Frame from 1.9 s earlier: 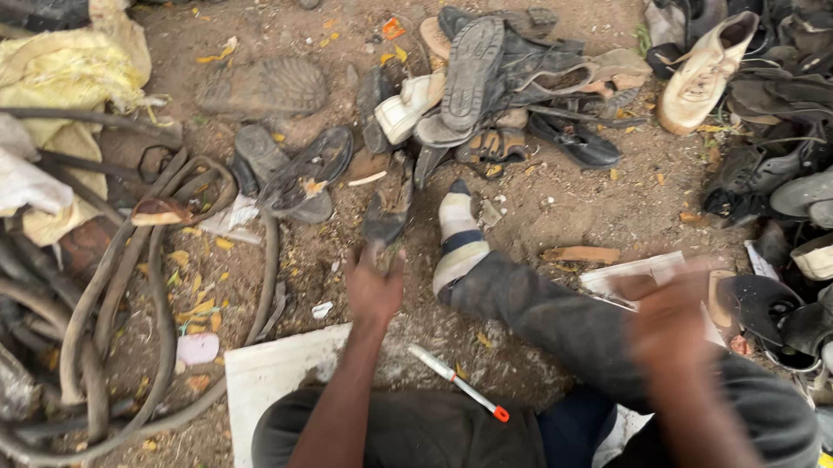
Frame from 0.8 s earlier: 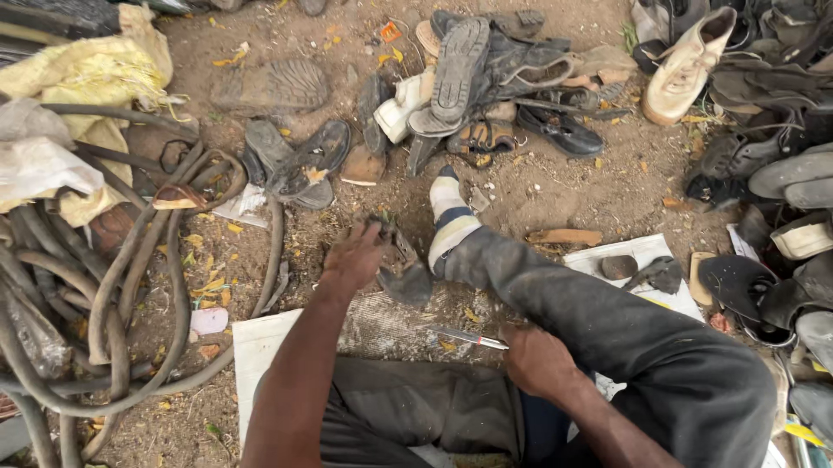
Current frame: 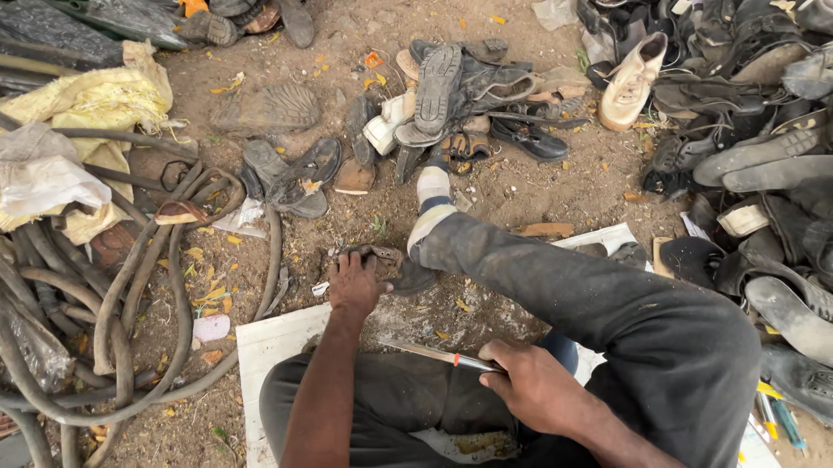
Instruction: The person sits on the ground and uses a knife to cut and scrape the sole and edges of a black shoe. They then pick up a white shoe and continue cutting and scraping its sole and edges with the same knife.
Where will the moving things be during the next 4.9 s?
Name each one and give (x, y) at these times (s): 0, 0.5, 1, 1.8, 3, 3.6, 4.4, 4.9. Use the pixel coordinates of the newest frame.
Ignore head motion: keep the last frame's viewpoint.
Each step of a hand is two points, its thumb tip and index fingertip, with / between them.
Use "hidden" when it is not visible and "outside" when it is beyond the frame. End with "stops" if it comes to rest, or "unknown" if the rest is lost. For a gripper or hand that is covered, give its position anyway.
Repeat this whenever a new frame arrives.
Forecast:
knife with red-banded handle: (449, 358) (444, 353) (451, 284) (401, 252) (410, 263) (404, 257) (414, 278) (416, 286)
dusty torn black shoe: (388, 270) (386, 276) (392, 261) (389, 255) (393, 256) (392, 253) (397, 254) (398, 248)
left hand: (393, 290)/(371, 260) (397, 282)/(382, 269) (392, 271)/(383, 269) (398, 255)/(391, 261) stops
right hand: (484, 384)/(489, 365) (477, 372)/(482, 359) (469, 300)/(461, 306) (415, 263)/(419, 261) (424, 274)/(428, 266) (418, 273)/(418, 263) (425, 292)/(427, 282) (425, 299)/(427, 298)

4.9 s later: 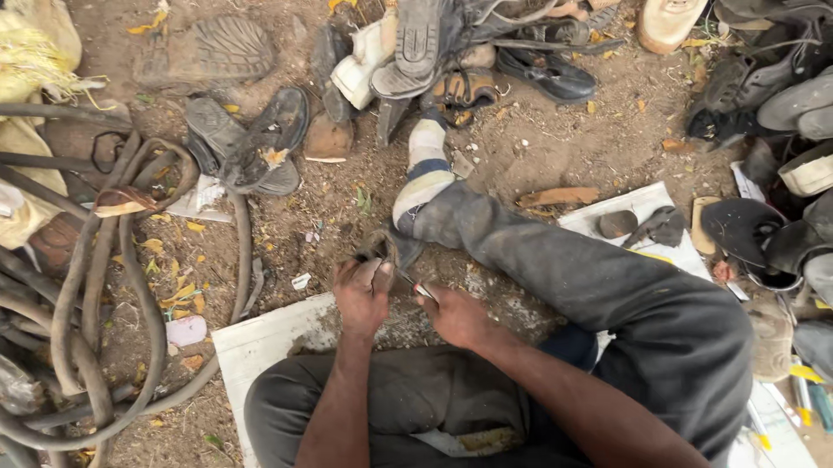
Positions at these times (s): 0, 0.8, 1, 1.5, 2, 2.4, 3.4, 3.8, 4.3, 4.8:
knife with red-banded handle: (418, 289) (434, 326) (439, 319) (436, 350) (429, 336) (447, 344) (472, 316) (464, 308) (445, 321) (433, 322)
dusty torn black shoe: (391, 254) (413, 265) (418, 271) (421, 279) (420, 281) (441, 283) (402, 266) (391, 267) (394, 257) (391, 256)
left hand: (388, 268)/(384, 263) (408, 274)/(412, 281) (410, 274)/(417, 279) (407, 274)/(413, 276) (396, 272)/(401, 274) (427, 328)/(418, 308) (448, 267)/(435, 276) (439, 259)/(426, 270) (418, 254)/(408, 273) (404, 250)/(394, 244)
right hand: (429, 308)/(432, 301) (432, 336)/(434, 329) (438, 339)/(442, 328) (434, 353)/(439, 354) (424, 356)/(422, 368) (444, 366)/(445, 378) (467, 320)/(472, 315) (462, 318)/(470, 313) (442, 329)/(448, 313) (438, 346)/(444, 334)

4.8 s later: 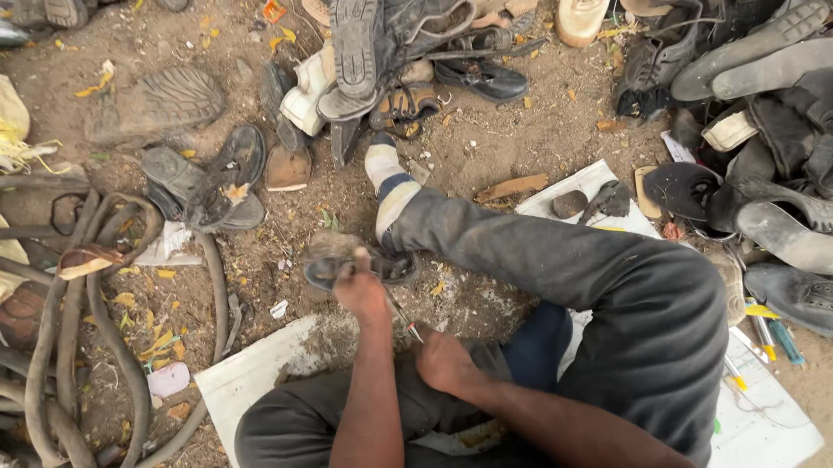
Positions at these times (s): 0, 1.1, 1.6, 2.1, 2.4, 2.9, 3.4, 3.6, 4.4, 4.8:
knife with red-banded handle: (409, 325) (420, 321) (409, 304) (391, 304) (390, 317) (413, 317) (418, 353) (402, 323) (426, 289) (423, 338)
dusty torn black shoe: (358, 265) (358, 268) (355, 266) (356, 265) (360, 271) (382, 262) (387, 273) (387, 272) (381, 283) (379, 285)
left hand: (370, 258)/(360, 253) (386, 288)/(377, 282) (366, 273)/(360, 273) (361, 272)/(354, 272) (359, 271)/(352, 273) (392, 275)/(382, 279) (390, 294)/(384, 290) (384, 292)/(380, 286) (383, 292)/(370, 308) (392, 310)/(367, 291)
right hand: (416, 347)/(421, 335) (421, 330)/(424, 325) (411, 318)/(416, 307) (386, 317)/(389, 308) (382, 311)/(387, 306) (417, 339)/(422, 333) (413, 353)/(419, 350) (401, 347)/(405, 348) (440, 314)/(436, 294) (420, 343)/(419, 322)

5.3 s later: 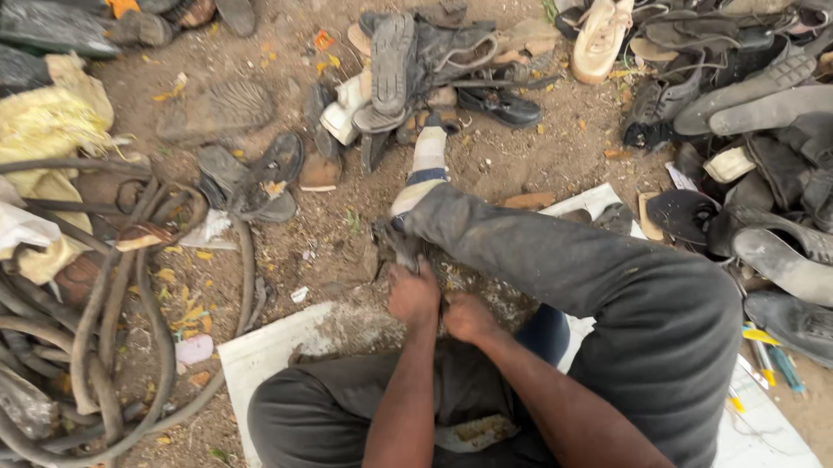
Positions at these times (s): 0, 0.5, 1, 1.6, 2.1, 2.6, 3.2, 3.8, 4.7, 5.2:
knife with red-banded handle: (442, 302) (452, 342) (430, 335) (445, 286) (421, 295) (438, 319) (451, 303) (454, 297) (465, 302) (459, 289)
dusty torn black shoe: (401, 250) (404, 268) (401, 268) (400, 270) (386, 282) (384, 353) (321, 335) (407, 258) (425, 211) hidden
left hand: (422, 262)/(396, 273) (419, 268)/(397, 283) (403, 261)/(396, 272) (397, 271)/(393, 285) (383, 282)/(380, 294) (396, 363)/(399, 349) (350, 334)/(325, 322) (422, 275)/(395, 279) (456, 217)/(433, 203) (361, 319)/(366, 329)
right hand: (437, 310)/(438, 308) (445, 342)/(447, 334) (427, 351)/(431, 343) (453, 303)/(452, 286) (429, 305)/(426, 295) (454, 337)/(442, 315) (461, 315)/(454, 299) (458, 310)/(458, 303) (473, 317)/(472, 302) (466, 308)/(464, 297)

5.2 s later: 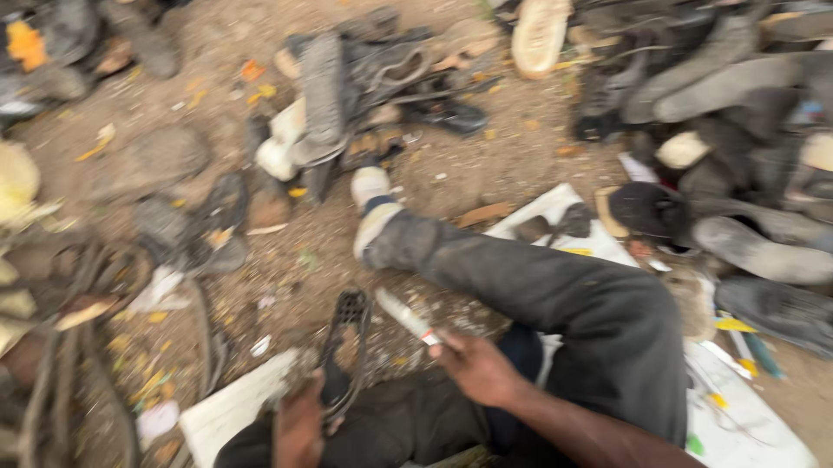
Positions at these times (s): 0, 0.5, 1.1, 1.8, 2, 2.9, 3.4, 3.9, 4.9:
knife with red-banded handle: (422, 330) (401, 340) (405, 329) (440, 336) (422, 364) (376, 346) (382, 370) (377, 371) (381, 409)
black leather shoe: (318, 179) (318, 179) (323, 266) (357, 316) (353, 311) (355, 300) (364, 308) (373, 311) (389, 337)
left hand: (329, 369)/(337, 377) (313, 291)/(301, 293) (323, 300)/(318, 316) (342, 341)/(331, 323) (335, 330)/(334, 324) (345, 350)/(344, 344) (347, 338)/(341, 335) (361, 346)/(356, 344) (381, 343)/(378, 340)
right hand: (430, 351)/(429, 336) (416, 361)/(415, 348) (415, 346)/(414, 343) (447, 363)/(440, 350) (438, 399)/(431, 377) (388, 376)/(386, 350) (382, 376)/(384, 356) (381, 393)/(380, 401) (381, 418)/(379, 423)

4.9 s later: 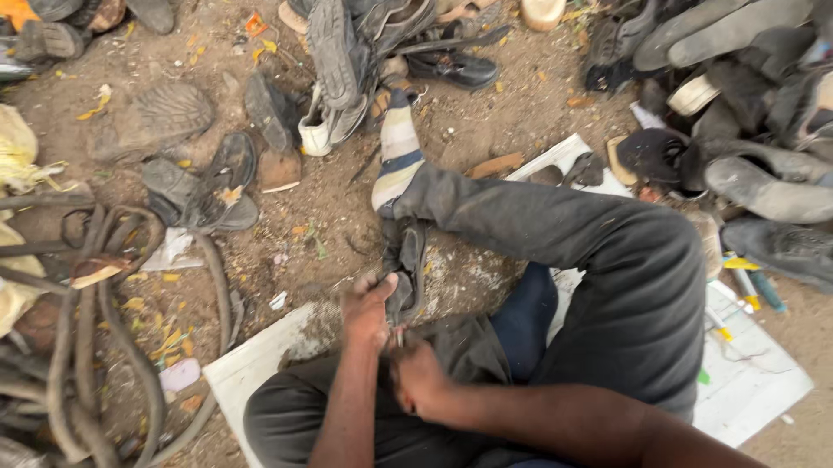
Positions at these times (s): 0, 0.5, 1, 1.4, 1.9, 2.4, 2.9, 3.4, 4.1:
knife with red-banded handle: (398, 338) (446, 327) (437, 291) (446, 287) (459, 283) (452, 269) (404, 261) (388, 286) (431, 274)
black leather shoe: (404, 270) (402, 260) (364, 245) (370, 253) (364, 241) (364, 237) (359, 239) (361, 219) (389, 217)
left hand: (395, 277)/(392, 276) (415, 318)/(422, 320) (425, 256)/(415, 255) (397, 232)/(394, 236) (396, 237)/(395, 232) (399, 232)/(394, 223) (380, 227)/(374, 223) (355, 216)/(348, 208) (409, 241)/(388, 246)
right hand: (398, 346)/(397, 351) (451, 341)/(449, 349) (431, 297)/(439, 299) (425, 332)/(425, 329) (464, 299)/(464, 303) (452, 284)/(453, 290) (401, 266)/(406, 259) (394, 306)/(396, 301) (432, 285)/(437, 284)

